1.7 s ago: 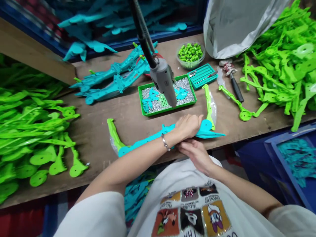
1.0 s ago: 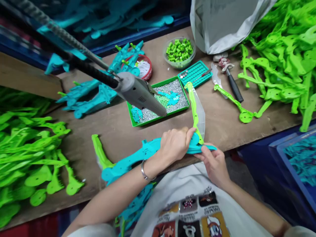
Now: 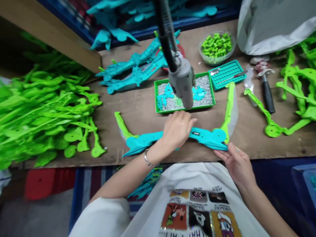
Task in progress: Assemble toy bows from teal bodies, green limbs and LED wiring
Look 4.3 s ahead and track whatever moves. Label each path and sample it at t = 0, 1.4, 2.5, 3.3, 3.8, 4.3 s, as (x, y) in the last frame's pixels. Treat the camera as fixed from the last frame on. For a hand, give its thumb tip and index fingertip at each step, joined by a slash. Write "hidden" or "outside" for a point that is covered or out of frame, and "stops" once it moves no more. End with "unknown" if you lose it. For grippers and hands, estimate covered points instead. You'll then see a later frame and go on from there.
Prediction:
teal toy bow with green limbs: (175, 137) (191, 136) (190, 131) (186, 126) stops
gray electric screwdriver: (182, 80) (182, 80) (182, 80) (182, 80) (175, 62) (179, 67)
left hand: (194, 120)/(187, 121) (130, 144)/(136, 150) (143, 154)/(149, 154) (144, 146)/(151, 142) stops
right hand: (229, 145)/(225, 146) (171, 137)/(171, 139) (157, 143)/(161, 143) (173, 126)/(184, 114) (162, 91)/(163, 80) (160, 76)/(168, 72)

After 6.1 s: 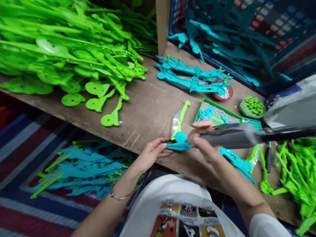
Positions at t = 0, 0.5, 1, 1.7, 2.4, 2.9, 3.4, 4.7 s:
teal toy bow with green limbs: (211, 147) (212, 150) (213, 150) (204, 150) (203, 150) (205, 149) (206, 149) (208, 146)
gray electric screwdriver: hidden (254, 117) (247, 114) (306, 185) (286, 201) (304, 186) (280, 152) (292, 142)
left hand: (168, 144)/(170, 140) (161, 143)/(154, 137) (216, 171)/(216, 142) (233, 180)/(236, 156) (239, 176)/(241, 161) (228, 169)/(228, 145) (218, 157)/(221, 140) (216, 157)/(218, 137)

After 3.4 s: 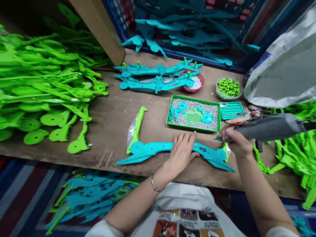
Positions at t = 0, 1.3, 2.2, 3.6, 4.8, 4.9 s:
gray electric screwdriver: (264, 129) (274, 112) (254, 106) (263, 125) (257, 144) (256, 144)
left hand: (199, 152)/(197, 134) (198, 152)/(194, 131) (195, 110)/(202, 105) (200, 149)/(199, 146) (201, 156)/(205, 148) (201, 156)/(205, 149)
right hand: (229, 130)/(231, 123) (237, 116)/(240, 111) (224, 107)/(226, 103) (226, 122)/(230, 117) (220, 141)/(224, 134) (220, 140)/(224, 133)

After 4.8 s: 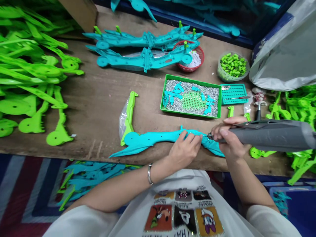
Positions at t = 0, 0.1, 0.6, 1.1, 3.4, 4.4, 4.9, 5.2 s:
teal toy bow with green limbs: (180, 138) (180, 138) (180, 138) (180, 137) (172, 133) stops
gray electric screwdriver: (267, 135) (266, 135) (251, 130) (239, 134) hidden (243, 83) (276, 140) (257, 138)
left hand: (199, 144)/(203, 136) (199, 145)/(203, 137) (199, 145)/(202, 139) (198, 144)/(198, 142) (196, 143)/(198, 136) stops
right hand: (222, 131)/(228, 123) (222, 130)/(227, 122) (213, 129)/(216, 121) (202, 135)/(206, 131) unknown

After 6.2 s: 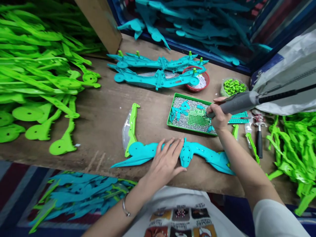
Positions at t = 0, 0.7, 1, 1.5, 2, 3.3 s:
teal toy bow with green limbs: (186, 152) (190, 151) stops
gray electric screwdriver: (236, 104) (259, 150) (245, 147) (273, 129) (239, 103) (222, 139)
left hand: (185, 167)/(185, 140) (194, 167)/(191, 142) stops
right hand: (212, 104)/(217, 101) (222, 146)/(225, 138) (213, 144)/(216, 140) (227, 135)/(227, 124) (214, 102)/(217, 98) (190, 143)/(193, 138)

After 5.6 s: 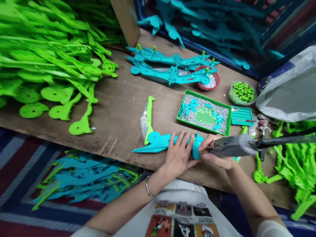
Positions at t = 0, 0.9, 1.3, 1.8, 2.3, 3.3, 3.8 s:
gray electric screwdriver: (232, 146) (235, 98) (249, 129) (227, 134) (211, 128) (247, 101) (201, 130)
left hand: (199, 158)/(195, 136) (200, 160)/(208, 154) (201, 163)/(207, 157) (202, 163)/(206, 159) (201, 163)/(205, 159) (200, 162)/(207, 156) (200, 165)/(205, 161)
right hand: (204, 156)/(202, 149) (215, 97)/(218, 96) (213, 127)/(217, 120) (193, 134)/(196, 126) (185, 133)/(186, 127) (217, 99)/(220, 97) (172, 134)/(175, 128)

